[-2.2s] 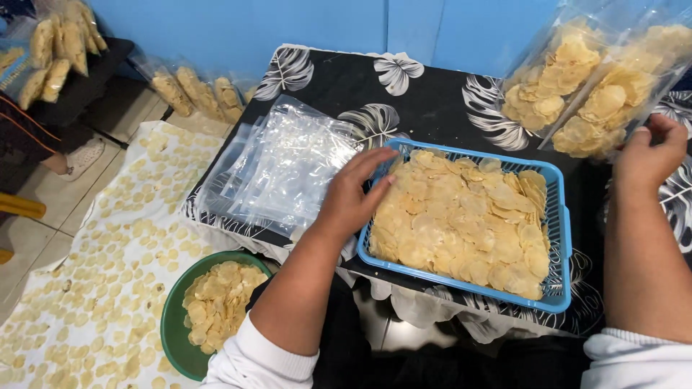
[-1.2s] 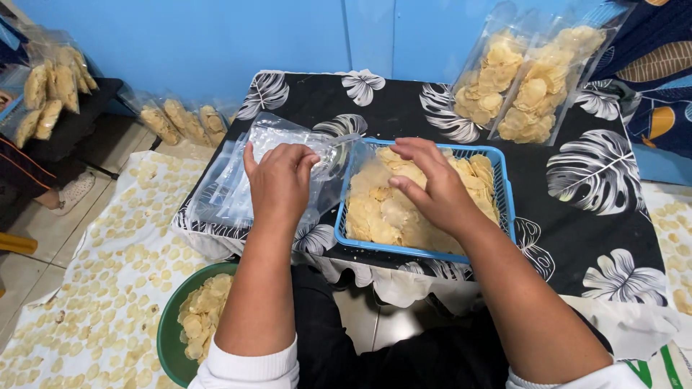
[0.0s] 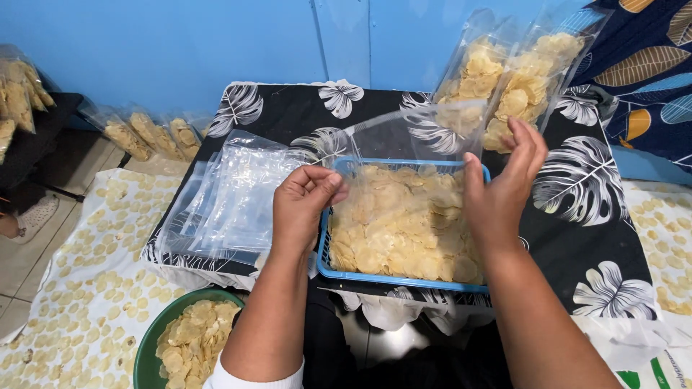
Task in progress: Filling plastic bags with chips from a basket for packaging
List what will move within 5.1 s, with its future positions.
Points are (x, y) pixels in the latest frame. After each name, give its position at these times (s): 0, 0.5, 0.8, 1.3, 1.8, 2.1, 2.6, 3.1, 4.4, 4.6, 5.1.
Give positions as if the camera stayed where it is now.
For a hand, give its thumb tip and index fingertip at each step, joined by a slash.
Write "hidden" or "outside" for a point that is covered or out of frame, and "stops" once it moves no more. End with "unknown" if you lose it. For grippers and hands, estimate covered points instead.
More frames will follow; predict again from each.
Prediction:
clear plastic bag: (409, 155) (350, 173) (366, 194) (337, 199) (340, 224) (379, 132) (360, 140) (362, 167) (372, 217) (366, 211) (372, 216)
left hand: (336, 178)/(333, 174) (377, 198)/(372, 196) (374, 207)/(364, 208) (388, 211)/(380, 213) (397, 227)/(390, 227) (294, 174)/(323, 161) (354, 189)/(370, 187) (347, 188)/(326, 163) (343, 205)/(364, 158) (250, 196)/(291, 138) (260, 200)/(322, 142)
right hand: (467, 153)/(507, 122) (383, 218)/(382, 175) (411, 197)/(407, 174) (399, 208)/(384, 190) (394, 219)/(378, 202) (385, 219)/(381, 210) (382, 216)/(357, 192) (364, 234)/(352, 194) (383, 234)/(355, 183) (384, 221)/(345, 190) (380, 230)/(361, 179)

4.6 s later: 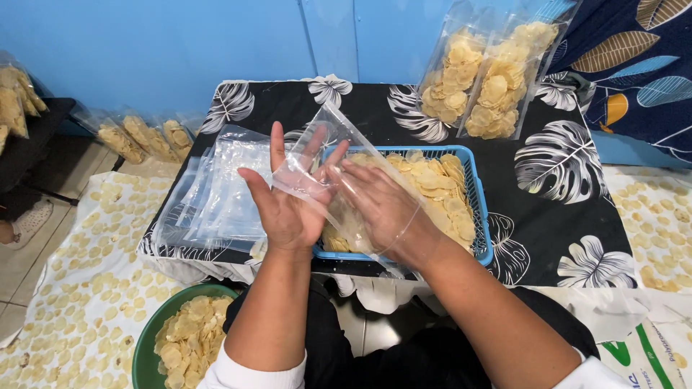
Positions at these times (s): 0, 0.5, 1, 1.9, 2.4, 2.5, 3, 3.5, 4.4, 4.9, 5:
clear plastic bag: (348, 186) (355, 188) (362, 196) (269, 151) (367, 238) (368, 242) (326, 183) (301, 153) (312, 164) (316, 168) (317, 167)
left hand: (238, 175)/(277, 123) (248, 181)/(306, 126) (338, 191)/(356, 156) (327, 188)/(269, 146) (286, 191)/(361, 187) (360, 261)/(353, 178) (333, 220)/(298, 153) (303, 182)/(267, 131) (313, 197)/(292, 141) (313, 201)/(295, 144) (314, 204)/(297, 144)
right hand: (368, 201)/(330, 170) (363, 207)/(343, 157) (354, 199)/(336, 153) (365, 175)/(349, 175) (397, 161)/(398, 162) (386, 168)/(389, 181) (341, 215)/(345, 212) (413, 183)/(407, 177) (404, 207)/(393, 195) (403, 194)/(403, 191) (402, 187)/(402, 180)

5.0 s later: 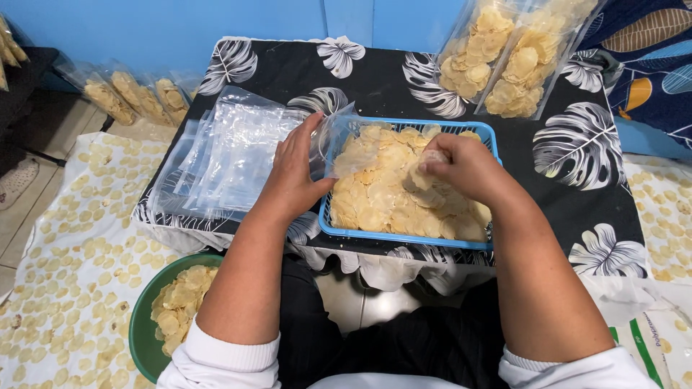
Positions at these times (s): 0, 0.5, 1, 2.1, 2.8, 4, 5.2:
clear plastic bag: (339, 140) (360, 151) (287, 111) (342, 141) (339, 141) (347, 145) (303, 119)
round yellow chip: (427, 168) (389, 136) hidden hidden hidden hidden hidden
round yellow chip: hidden hidden (449, 154) (418, 132) hidden hidden hidden
left hand: (333, 180)/(320, 113) (341, 188)/(337, 118) (317, 141)/(253, 85) (341, 183)/(320, 109) (339, 181)/(316, 109) (342, 189)/(325, 113) (329, 154)/(274, 95)
right hand: (428, 167)/(427, 159) (405, 158)/(395, 118) (469, 158)/(460, 152) (424, 131)/(426, 118) (441, 190)/(434, 179) (401, 141)/(399, 131) (439, 179)/(437, 180)

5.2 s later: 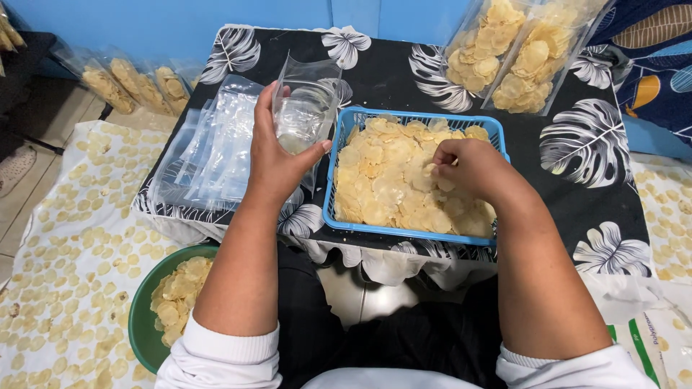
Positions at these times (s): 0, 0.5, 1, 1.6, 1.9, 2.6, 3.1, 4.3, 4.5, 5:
clear plastic bag: (305, 108) (325, 118) (352, 140) (316, 114) (321, 115) (330, 126) (351, 137) (342, 131) (342, 131) (349, 137)
round yellow chip: (437, 174) (431, 147) (378, 138) hidden hidden hidden hidden hidden hidden hidden
round yellow chip: hidden hidden hidden hidden hidden hidden hidden (459, 158) (463, 163) (423, 127)
left hand: (331, 145)/(276, 83) (335, 158)/(299, 90) (345, 181)/(333, 103) (334, 156)/(286, 87) (336, 159)/(289, 90) (340, 169)/(304, 99) (343, 182)/(330, 109) (343, 176)/(318, 106) (342, 176)/(319, 105) (344, 179)/(326, 108)
right hand: (443, 172)/(440, 173) (444, 152)/(440, 141) (388, 142)/(384, 119) (429, 175)/(424, 157) (442, 172)/(438, 155) (448, 187)/(438, 181) (420, 134)/(420, 120) (466, 154)/(464, 153) (463, 160)/(457, 152) (432, 115)/(439, 104)

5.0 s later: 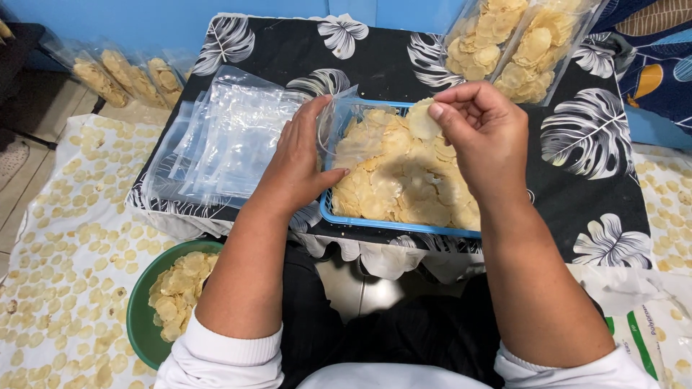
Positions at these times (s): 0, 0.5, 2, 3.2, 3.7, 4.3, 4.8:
clear plastic bag: (348, 130) (333, 118) (320, 147) (312, 146) (314, 148) (335, 159) (326, 155)
left hand: (343, 173)/(324, 99) (338, 168)/(307, 93) (338, 191)/(287, 129) (332, 187)/(272, 125) (334, 189)/(277, 125) (341, 202)/(297, 131) (337, 196)/(287, 129)
right hand: (433, 107)/(441, 95) (450, 113)/(442, 98) (388, 97)/(393, 81) (423, 168)/(416, 161) (419, 171)/(420, 168) (367, 143)/(353, 114) (387, 218)/(372, 184)

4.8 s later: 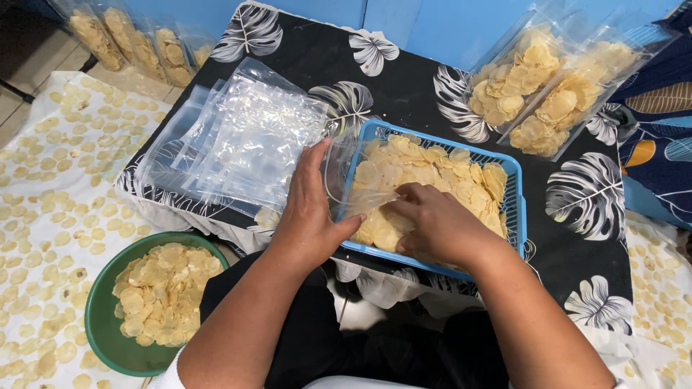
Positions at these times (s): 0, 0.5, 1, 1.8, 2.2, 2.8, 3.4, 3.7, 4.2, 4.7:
clear plastic bag: (357, 176) (357, 173) (349, 161) (361, 123) (359, 115) (362, 122) (373, 131) (375, 134) (370, 128) (369, 126)
round yellow chip: hidden hidden (437, 184) (375, 126) hidden hidden hidden hidden hidden hidden
round yellow chip: hidden hidden hidden hidden hidden (429, 173) (444, 169) (446, 120) hidden hidden
left hand: (358, 219)/(324, 142) (359, 219)/(325, 142) (359, 206)/(318, 129) (364, 168)/(333, 96) (364, 163)/(331, 90) (364, 169)/(336, 93) (366, 173)/(346, 97) (366, 176)/(350, 98) (365, 171)/(343, 96) (365, 172)/(342, 96)
right hand: (401, 248)/(390, 211) (429, 196)/(431, 195) (441, 184)/(444, 185) (390, 113)/(395, 88) (424, 193)/(415, 178) (447, 176)/(443, 176) (464, 169)/(457, 157) (463, 122)/(465, 107) (444, 154)/(435, 147) (441, 187)/(444, 184)

